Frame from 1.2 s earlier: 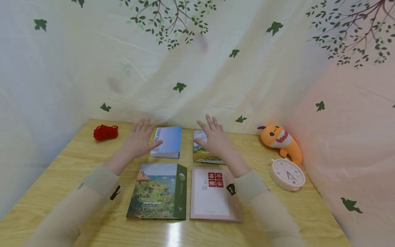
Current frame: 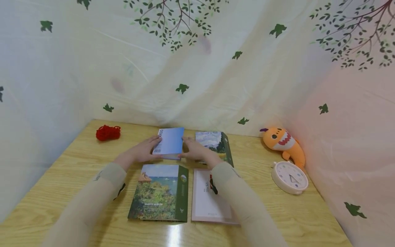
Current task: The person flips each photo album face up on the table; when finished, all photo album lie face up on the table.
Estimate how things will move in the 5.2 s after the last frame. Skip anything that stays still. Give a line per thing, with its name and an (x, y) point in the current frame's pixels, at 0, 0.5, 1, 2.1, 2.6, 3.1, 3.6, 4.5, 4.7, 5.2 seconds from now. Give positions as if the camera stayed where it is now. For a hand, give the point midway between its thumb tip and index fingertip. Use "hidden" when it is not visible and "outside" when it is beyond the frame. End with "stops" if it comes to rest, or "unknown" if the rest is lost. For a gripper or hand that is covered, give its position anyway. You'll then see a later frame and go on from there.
left hand: (163, 147) (164, 147) (164, 145) (166, 144) (166, 143) (170, 138) (168, 133) (161, 139) (161, 140) (157, 142)
right hand: (180, 145) (180, 145) (181, 144) (179, 137) (176, 138) (177, 136) (175, 136) (171, 147) (172, 149) (173, 152)

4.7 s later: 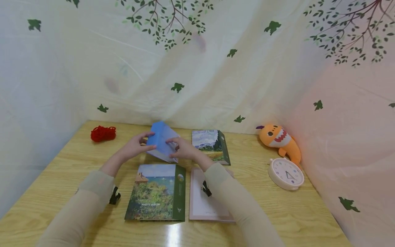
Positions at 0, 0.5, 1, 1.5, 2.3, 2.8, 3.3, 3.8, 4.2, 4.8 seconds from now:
left hand: (156, 140) (153, 142) (151, 145) (153, 146) (163, 140) (182, 139) (202, 147) (204, 155) (203, 160) (202, 161)
right hand: (168, 149) (169, 152) (172, 153) (174, 153) (190, 144) (208, 142) (222, 147) (226, 154) stops

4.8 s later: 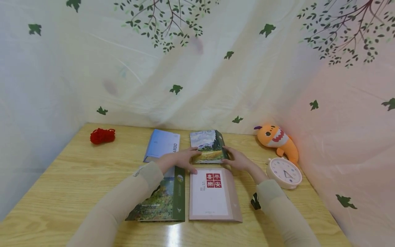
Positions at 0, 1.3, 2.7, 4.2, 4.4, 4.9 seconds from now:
wheat field and cypress painting album: (208, 146) (208, 140) (211, 137) (206, 143) (206, 144) (207, 147)
left hand: (201, 161) (206, 151) (212, 137) (198, 141) (197, 144) (198, 151)
right hand: (223, 153) (218, 144) (214, 135) (214, 155) (215, 156) (218, 158)

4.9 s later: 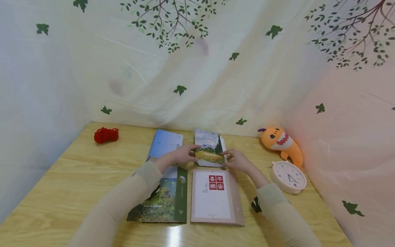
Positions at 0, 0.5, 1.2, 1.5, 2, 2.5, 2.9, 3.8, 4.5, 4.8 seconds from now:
left hand: (201, 153) (199, 156) (189, 162) (182, 168) (177, 174) (176, 175) (175, 177) (174, 172) (173, 168) (174, 164)
right hand: (221, 160) (221, 160) (213, 164) (203, 175) (185, 198) (181, 207) (180, 210) (180, 201) (179, 196) (178, 196)

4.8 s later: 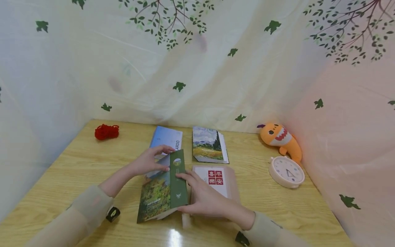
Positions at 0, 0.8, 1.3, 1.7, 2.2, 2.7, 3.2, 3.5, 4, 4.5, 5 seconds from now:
green coastal painting photo album: (164, 186) (170, 178) (176, 174) (172, 174) (168, 175) (162, 177) (161, 178) (159, 179) (160, 180) (158, 183) (157, 184)
left hand: (173, 160) (173, 152) (172, 150) (169, 150) (165, 152) (156, 155) (151, 158) (149, 159) (149, 163) (148, 169) (145, 174)
right hand: (177, 191) (178, 180) (179, 177) (174, 176) (172, 179) (166, 186) (168, 190) (167, 190) (168, 191) (167, 197) (167, 197)

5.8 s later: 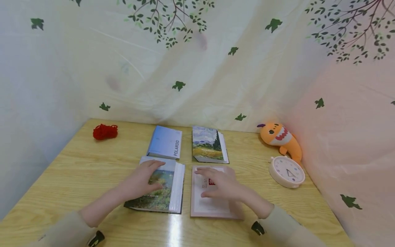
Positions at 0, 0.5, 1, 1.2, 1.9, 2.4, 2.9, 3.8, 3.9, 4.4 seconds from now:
pink photo album with red Chinese characters: (216, 191) (216, 191) (216, 191) (216, 192) (216, 191) (217, 192) (218, 192) (216, 190) (214, 189) (208, 185)
left hand: (165, 174) (188, 185) (197, 193) (197, 194) (197, 197) (197, 197) (197, 198) (208, 186) (209, 184) (205, 174)
right hand: (198, 183) (221, 174) (229, 172) (230, 173) (229, 171) (231, 171) (233, 169) (230, 161) (229, 160) (221, 157)

